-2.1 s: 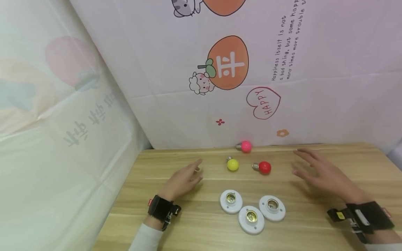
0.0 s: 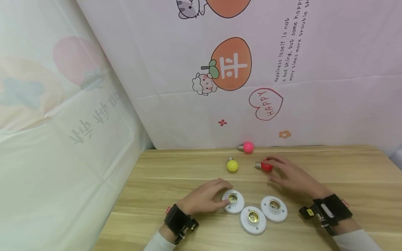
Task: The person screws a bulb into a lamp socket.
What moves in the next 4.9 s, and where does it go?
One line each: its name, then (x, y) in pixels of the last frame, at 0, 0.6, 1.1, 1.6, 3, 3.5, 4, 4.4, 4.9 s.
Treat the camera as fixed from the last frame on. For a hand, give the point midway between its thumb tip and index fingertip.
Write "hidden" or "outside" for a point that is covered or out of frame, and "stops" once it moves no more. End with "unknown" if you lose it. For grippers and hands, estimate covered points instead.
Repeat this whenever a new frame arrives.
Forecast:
white round lamp socket: (233, 202) (234, 201) (233, 202) (231, 202) (229, 198) (231, 194) (233, 185) (235, 179) (236, 175)
left hand: (236, 195) (238, 202) (237, 204) (236, 202) (238, 200) (240, 196) (243, 189) (244, 182) (245, 177)

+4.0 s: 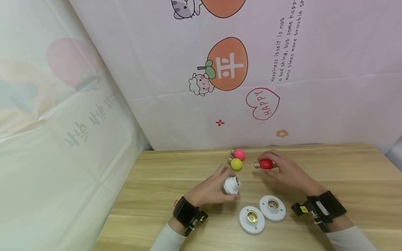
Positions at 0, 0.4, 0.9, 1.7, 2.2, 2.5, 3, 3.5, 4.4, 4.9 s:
red light bulb: (266, 164) (265, 164) (263, 163) (260, 162) (259, 161) (257, 162) (255, 162) (253, 164) stops
white round lamp socket: (231, 185) (233, 179) (234, 175) (236, 170) (236, 169) (235, 168) (236, 170) stops
left hand: (241, 189) (242, 182) (243, 177) (246, 171) (247, 170) (247, 170) (247, 172) stops
right hand: (265, 166) (265, 165) (263, 165) (259, 164) (259, 163) (258, 163) (256, 164) (253, 165) stops

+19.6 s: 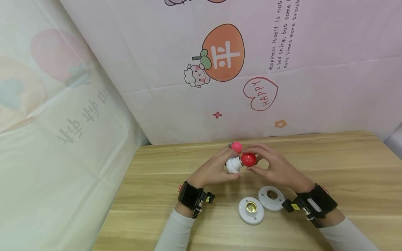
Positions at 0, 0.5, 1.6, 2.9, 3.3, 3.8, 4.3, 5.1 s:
red light bulb: (248, 160) (249, 160) (249, 160) (252, 156) (255, 154) (263, 149) (271, 146) (282, 143)
white round lamp socket: (233, 165) (234, 165) (234, 166) (243, 164) (250, 163) (257, 158) (266, 154) (277, 151)
right hand: (250, 162) (251, 163) (251, 162) (253, 157) (256, 156) (264, 149) (272, 146) (282, 143)

